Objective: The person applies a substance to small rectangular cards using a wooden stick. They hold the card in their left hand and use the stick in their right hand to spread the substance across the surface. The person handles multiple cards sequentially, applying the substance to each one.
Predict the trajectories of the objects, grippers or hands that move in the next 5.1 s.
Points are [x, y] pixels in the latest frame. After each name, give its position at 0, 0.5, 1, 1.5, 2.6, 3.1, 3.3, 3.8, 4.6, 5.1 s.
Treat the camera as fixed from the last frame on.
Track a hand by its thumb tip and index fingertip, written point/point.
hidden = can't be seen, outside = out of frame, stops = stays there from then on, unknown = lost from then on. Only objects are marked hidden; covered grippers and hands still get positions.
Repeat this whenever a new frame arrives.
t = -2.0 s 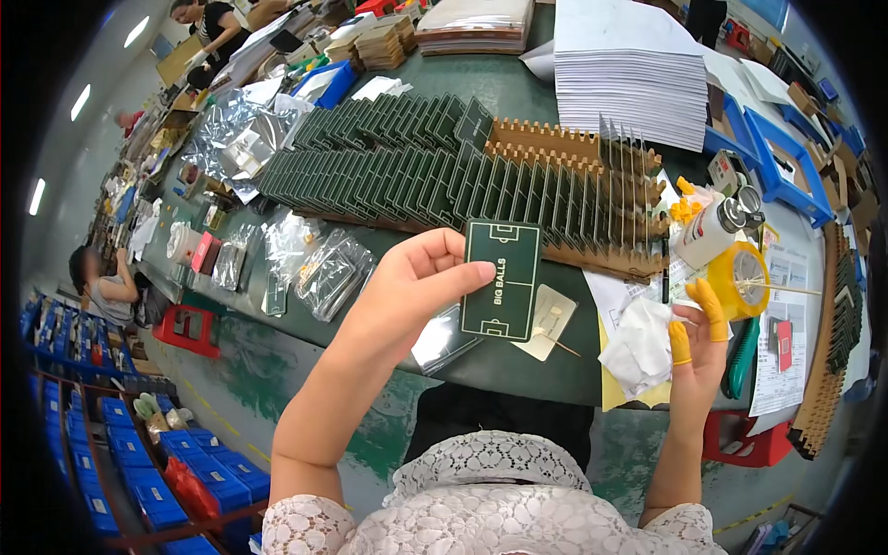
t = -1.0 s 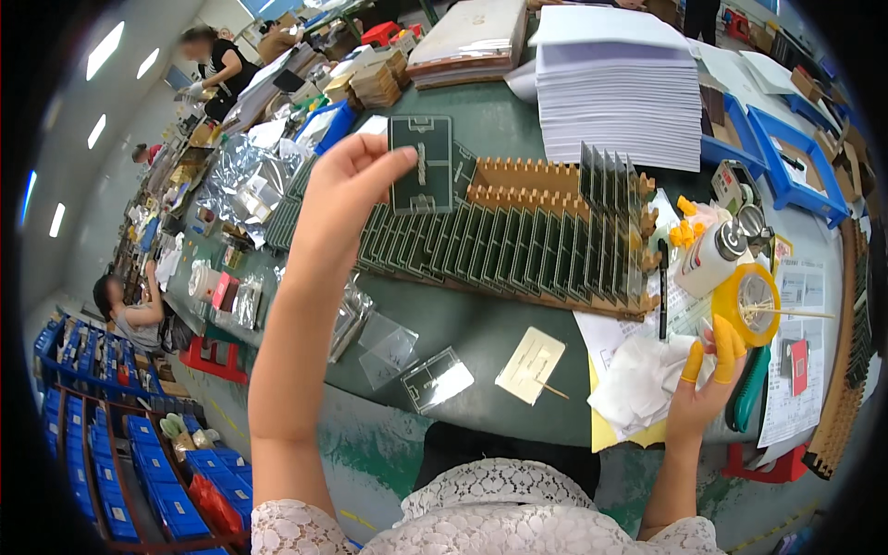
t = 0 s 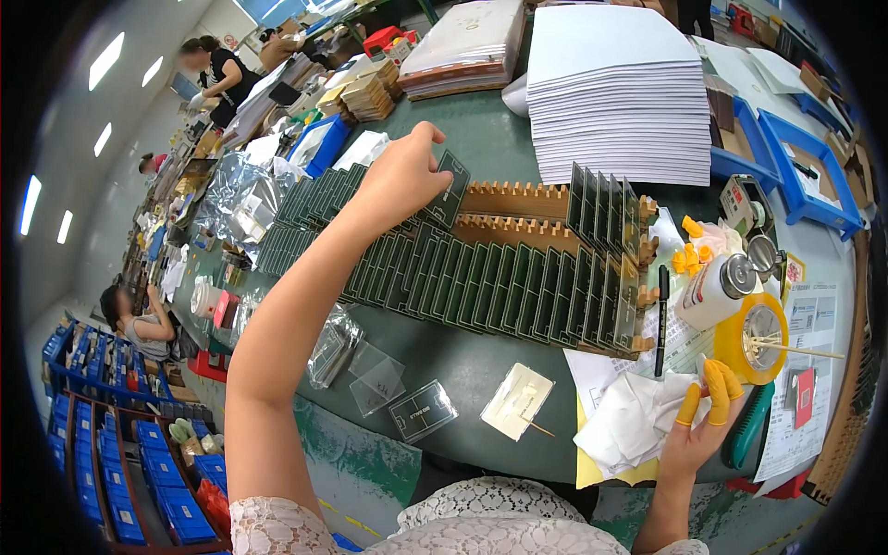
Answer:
green soccer-field card: [423, 411] [423, 411] [423, 411] [423, 411] [428, 433] [448, 428] [449, 431] [477, 409] [450, 430] [468, 435]
clear plastic sleeve: [423, 411] [423, 411] [424, 411] [424, 411] [432, 433] [450, 428] [445, 433] [371, 380] [370, 388] [370, 388]
left hand: [444, 178]/[437, 143] [442, 168]/[423, 127] [300, 313]/[462, 305] [410, 447]/[397, 410] [407, 430]/[407, 419] [404, 445]/[409, 423] [403, 438]/[412, 415] [348, 395]/[341, 374] [403, 444]/[391, 442] [428, 447]/[445, 425]
right hand: [693, 391]/[710, 368] [696, 389]/[708, 366] [699, 379]/[709, 355] [631, 418]/[638, 394] [442, 438]/[434, 402] [460, 435]/[473, 387] [472, 433]/[479, 393] [500, 412]/[517, 368] [480, 431]/[479, 392] [443, 469]/[459, 407]

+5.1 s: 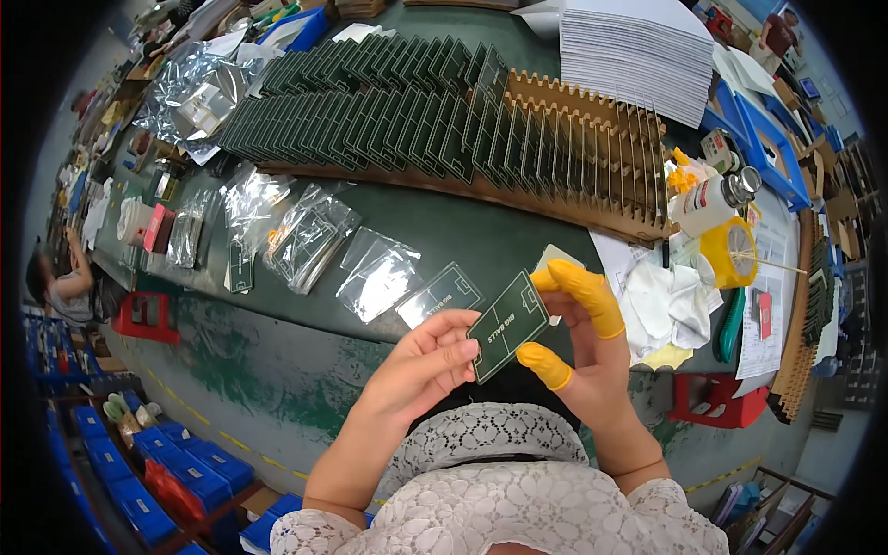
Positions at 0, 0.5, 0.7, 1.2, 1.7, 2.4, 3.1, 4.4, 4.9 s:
green soccer-field card: [506, 326] [512, 327] [457, 290] [430, 269] [450, 280] [472, 285] [502, 306] [519, 333] [491, 310]
small wooden stick: [572, 309] [572, 309] [572, 309] [569, 307] [576, 302] [568, 305] [597, 303] [579, 303] [522, 352]
left hand: [469, 344]/[480, 316] [475, 354]/[483, 329] [428, 323]/[416, 297] [399, 309]/[390, 296] [422, 320]/[409, 304] [443, 321]/[433, 305] [465, 336]/[456, 324] [491, 349]/[494, 340] [454, 334]/[465, 317]
right hand: [514, 359]/[546, 269] [546, 333]/[578, 255] [608, 288]/[620, 259] [595, 324]/[596, 320] [593, 321]/[596, 313] [581, 320]/[585, 306] [593, 321]/[613, 303] [566, 317]/[588, 296] [535, 368]/[549, 345]

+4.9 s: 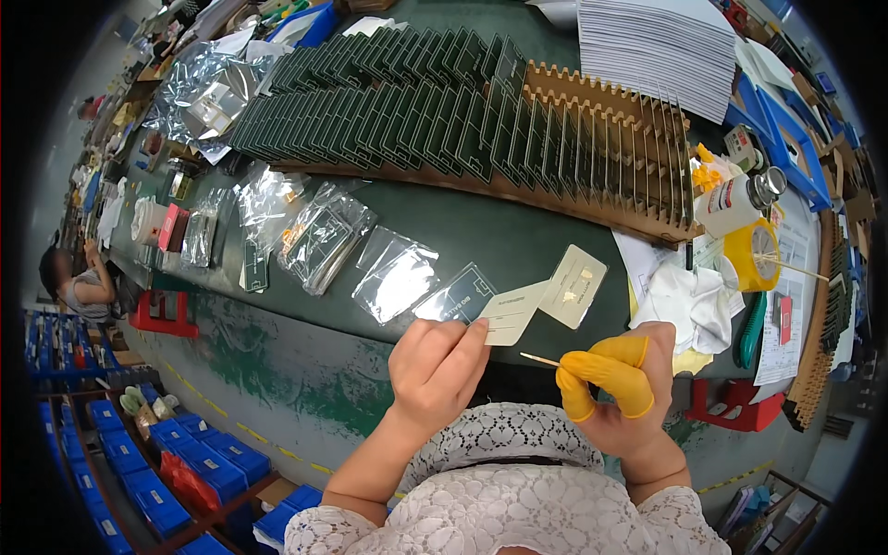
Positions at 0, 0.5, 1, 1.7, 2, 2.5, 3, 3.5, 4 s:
left hand: [473, 337]/[485, 321] [484, 342]/[486, 331] [481, 338]/[489, 331] [482, 338]/[489, 334] [484, 339]/[489, 336] [484, 339]/[489, 337] [486, 341]/[488, 338] stops

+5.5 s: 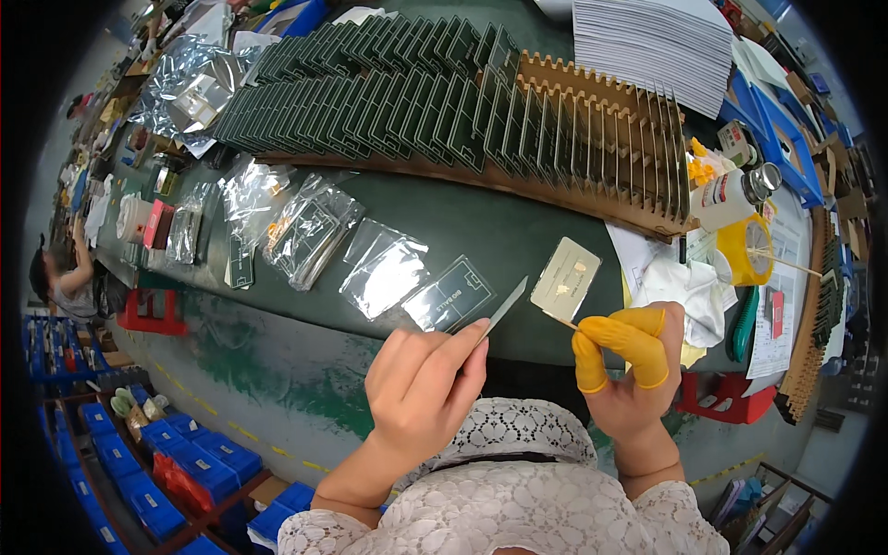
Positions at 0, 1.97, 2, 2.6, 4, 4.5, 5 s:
small wooden stick: [562, 321] [550, 316] [550, 316] hidden [537, 322] [549, 319] [544, 313]
left hand: [473, 339]/[480, 322] [469, 354]/[482, 327] [469, 354]/[482, 327] [468, 355]/[481, 328] [474, 358]/[481, 335] [470, 354]/[484, 337] [478, 355]/[484, 332]

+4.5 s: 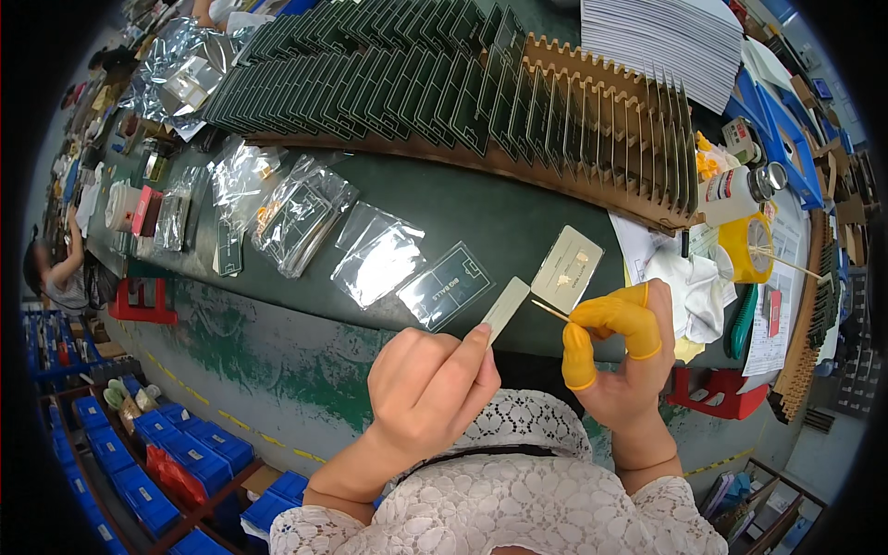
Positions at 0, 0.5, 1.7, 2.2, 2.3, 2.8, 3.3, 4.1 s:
green soccer-field card: [502, 311] [502, 310] [502, 312] [498, 306] [472, 307] [465, 293] [456, 300] [497, 313]
small wooden stick: [552, 311] [547, 305] [545, 312] [578, 312] [591, 285] [581, 289] [591, 292] [557, 304]
left hand: [468, 347]/[484, 329] [476, 347]/[485, 324] [474, 345]/[485, 325] [470, 338]/[474, 323] [455, 324]/[446, 318] [456, 326]/[437, 298] [445, 327]/[432, 318] [471, 353]/[482, 338]
right hand: [564, 323]/[586, 313] [561, 320]/[581, 310] [561, 329]/[579, 313] [571, 322]/[595, 306] [591, 304]/[614, 288] [597, 307]/[607, 291] [601, 307]/[614, 293] [569, 325]/[590, 313]

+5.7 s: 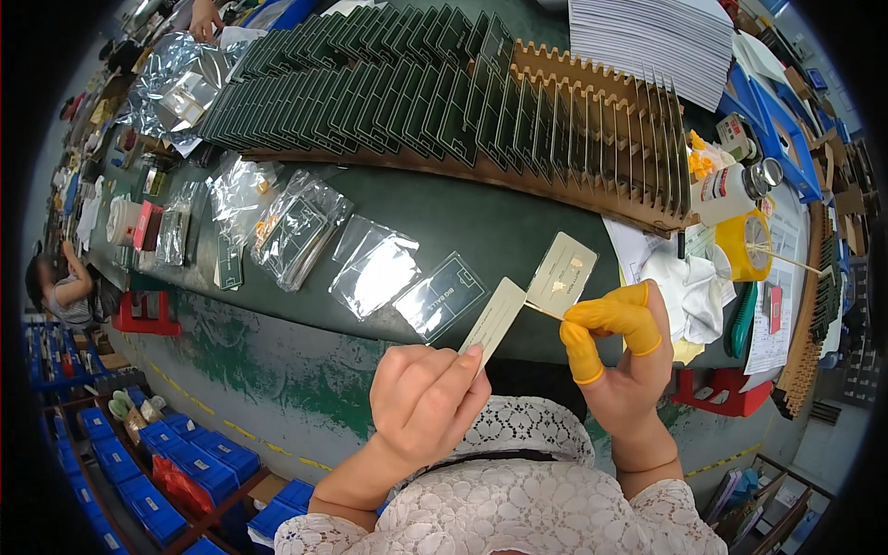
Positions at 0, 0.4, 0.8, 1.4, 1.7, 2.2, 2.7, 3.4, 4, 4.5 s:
green soccer-field card: [491, 322] [489, 321] [489, 322] [491, 322] [490, 322] [492, 322] [471, 321] [462, 317] [498, 323] hidden
small wooden stick: [547, 312] [536, 321] [538, 320] [542, 318] [538, 318] [541, 315] [560, 305] [578, 296] [550, 320] [546, 319]
left hand: [465, 362]/[476, 348] [464, 362]/[472, 345] [462, 357]/[473, 351] [465, 357]/[474, 352] [465, 358]/[474, 350] [465, 357]/[474, 351] [456, 346]/[456, 337] [454, 341]/[448, 333] [473, 361]/[483, 342] unknown
right hand: [558, 331]/[580, 316] [550, 339]/[570, 322] [550, 341]/[571, 321] [552, 340]/[575, 320] [549, 339]/[571, 319] [551, 337]/[570, 319] [562, 328]/[583, 312] [586, 312]/[597, 301] [565, 336]/[581, 323] [563, 335]/[578, 319]

